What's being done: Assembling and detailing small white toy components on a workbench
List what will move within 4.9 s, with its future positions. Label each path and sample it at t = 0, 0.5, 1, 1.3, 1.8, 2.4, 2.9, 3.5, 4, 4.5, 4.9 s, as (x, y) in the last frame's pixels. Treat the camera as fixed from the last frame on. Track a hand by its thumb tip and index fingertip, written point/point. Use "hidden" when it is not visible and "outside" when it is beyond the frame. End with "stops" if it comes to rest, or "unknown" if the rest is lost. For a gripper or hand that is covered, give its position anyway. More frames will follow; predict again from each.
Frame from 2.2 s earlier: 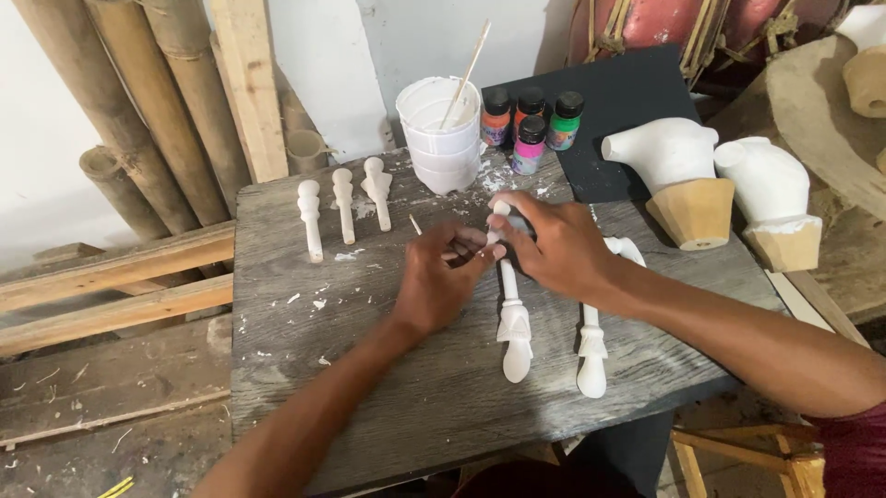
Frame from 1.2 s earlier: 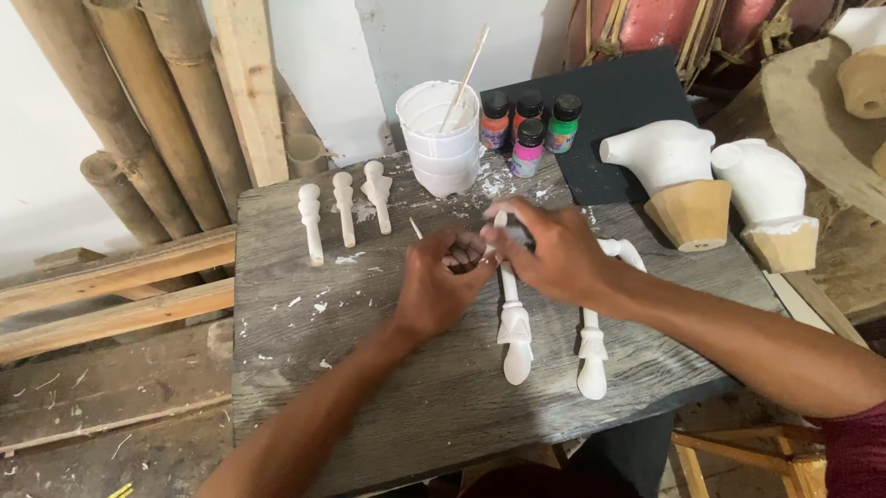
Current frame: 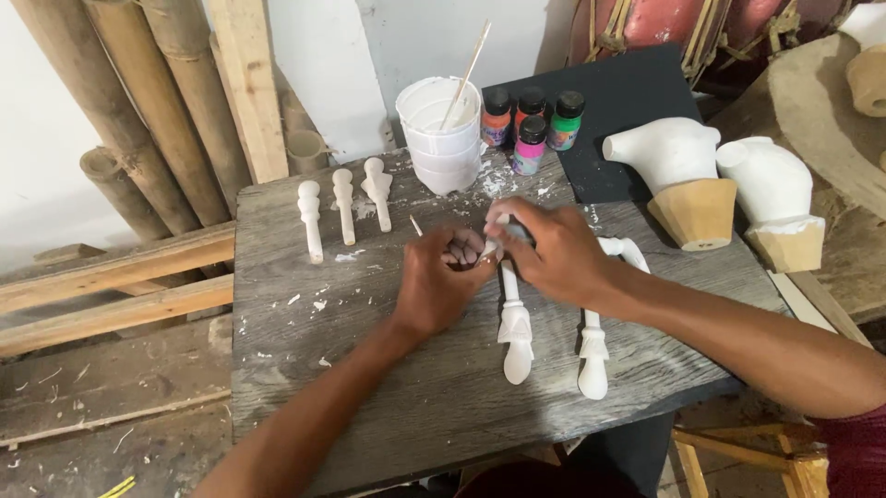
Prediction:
left hand: (497, 253)/(479, 251) (488, 253)/(474, 251) (493, 251)/(474, 249) (492, 254)/(474, 251) (494, 244)/(487, 236) (480, 235)/(491, 237) (483, 241)/(493, 243) (489, 247)/(496, 244) (488, 246)/(494, 241) (482, 248)/(483, 240) (487, 244)/(477, 245)
right hand: (495, 231)/(485, 219) (487, 236)/(490, 206) (494, 225)/(487, 210) (492, 223)/(490, 219) (501, 217)/(502, 214) (505, 216)/(501, 210) (503, 216)/(496, 207) (504, 220)/(491, 209) (504, 220)/(489, 207) (498, 223)/(488, 212) (505, 210)/(492, 203)

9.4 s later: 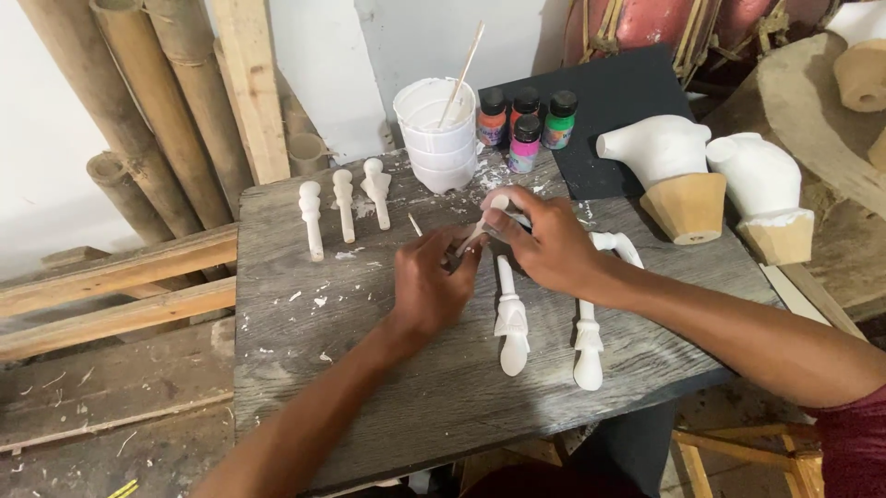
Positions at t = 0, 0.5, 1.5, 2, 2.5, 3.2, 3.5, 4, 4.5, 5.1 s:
small white carved toy piece: (482, 227) (484, 239) (485, 231) (475, 222) (483, 228) (500, 228) (497, 232) (503, 229) (504, 229) (493, 229)
small folded gray sandpaper: (514, 217) (513, 224) (527, 201) (503, 245) (522, 235) (530, 215) (526, 213) (533, 203) (533, 203) (529, 212)
left hand: (479, 239)/(475, 236) (479, 250)/(478, 249) (481, 238)/(478, 239) (471, 221)/(460, 196) (485, 242)/(477, 190) (490, 250)/(502, 241) (492, 251)/(489, 251) (498, 249)/(494, 255) (495, 247)/(495, 250) (477, 245)/(486, 246)
right hand: (496, 217)/(483, 208) (484, 222)/(489, 219) (502, 202)/(507, 238) (497, 242)/(490, 233) (492, 232)/(484, 199) (496, 214)/(499, 191) (495, 208)/(496, 197) (507, 197)/(498, 208) (514, 198)/(512, 214) (495, 215)/(503, 216)

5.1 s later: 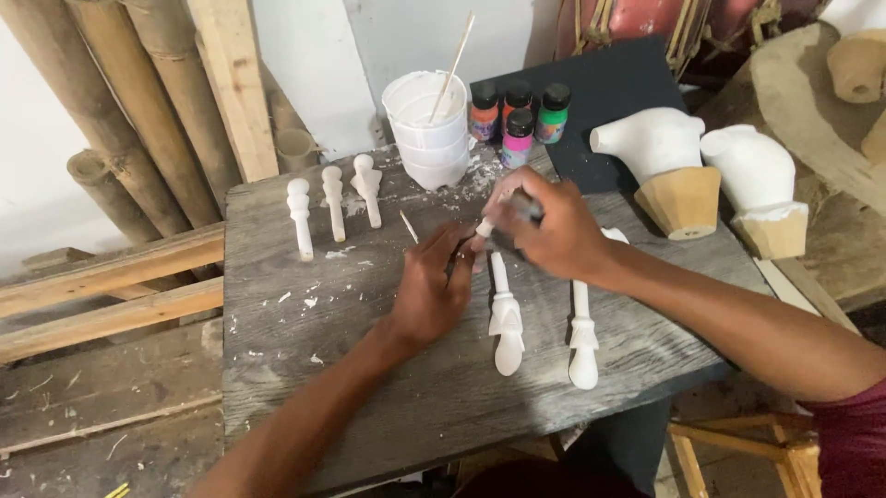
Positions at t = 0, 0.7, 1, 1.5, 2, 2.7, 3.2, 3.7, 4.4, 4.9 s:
small folded gray sandpaper: (523, 208) (523, 197) (513, 212) (514, 208) (507, 222) (518, 209) (530, 197) (519, 211) (529, 199) (513, 220)
left hand: (470, 242)/(480, 242) (472, 234)/(482, 238) (477, 236)/(479, 237) (471, 230)/(482, 257) (470, 234)/(476, 253) (476, 239)/(478, 262) (485, 240)/(481, 257) (486, 240)/(481, 254) (477, 237)/(482, 267) (489, 244)/(495, 244)
right hand: (488, 211)/(496, 211) (516, 173)/(511, 205) (474, 216)/(481, 211) (483, 210)/(489, 204) (473, 218)/(489, 210) (489, 204)/(494, 214) (506, 182)/(513, 217) (489, 206)/(501, 215) (499, 196)/(506, 216) (480, 220)/(493, 217)

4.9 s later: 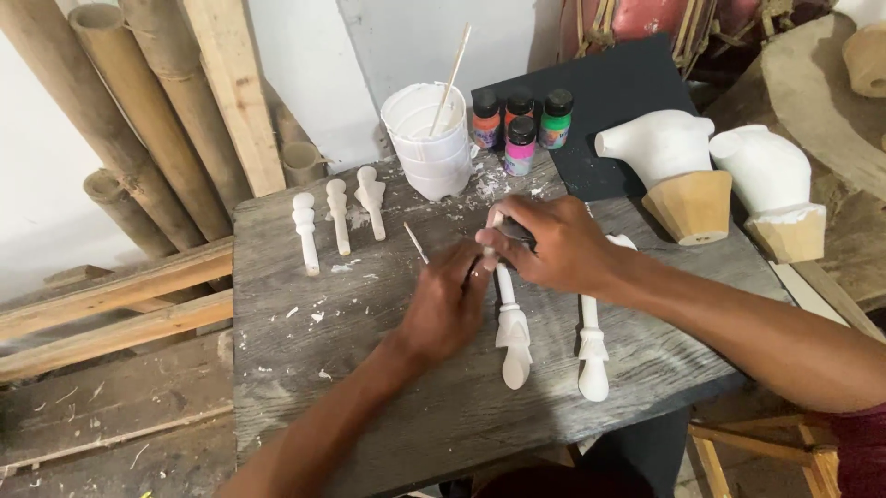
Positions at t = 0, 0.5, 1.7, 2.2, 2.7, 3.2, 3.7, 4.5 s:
small white carved toy piece: (493, 239) (492, 231) (493, 234) (479, 245) (459, 230) (462, 221) (492, 236) (491, 243)
small folded gray sandpaper: (515, 232) (517, 226) (527, 206) (518, 229) (511, 225) stops
left hand: (491, 257)/(498, 256) (482, 254)/(499, 254) (484, 253)/(490, 245) (485, 252)/(484, 246) (477, 238)/(471, 232) (461, 231)/(463, 205) (498, 263)/(496, 219) (497, 259)/(484, 228)
right hand: (481, 232)/(494, 229) (479, 236)/(494, 232) (500, 202)/(507, 243) (478, 228)/(478, 238) (482, 222)/(487, 236) (489, 229)/(485, 205) (493, 226)/(481, 199) (484, 227)/(483, 210)

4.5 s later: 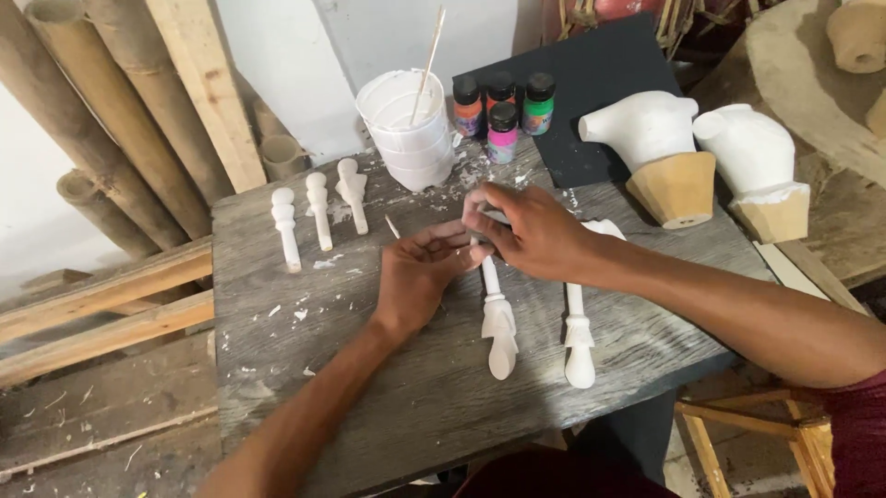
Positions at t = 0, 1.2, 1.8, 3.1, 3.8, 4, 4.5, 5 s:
small white carved toy piece: (476, 235) (480, 231) (477, 228) (479, 220) (476, 217) (479, 216) stops
left hand: (483, 252)/(469, 221) (493, 256)/(474, 232) (493, 249)/(472, 221) (471, 243)/(471, 233) (471, 240)/(472, 239) (472, 241)/(478, 248) stops
right hand: (468, 220)/(466, 202) (471, 218)/(474, 202) (469, 219)/(473, 209) (466, 219)/(471, 190) (469, 212)/(471, 181) (468, 216)/(480, 193) stops

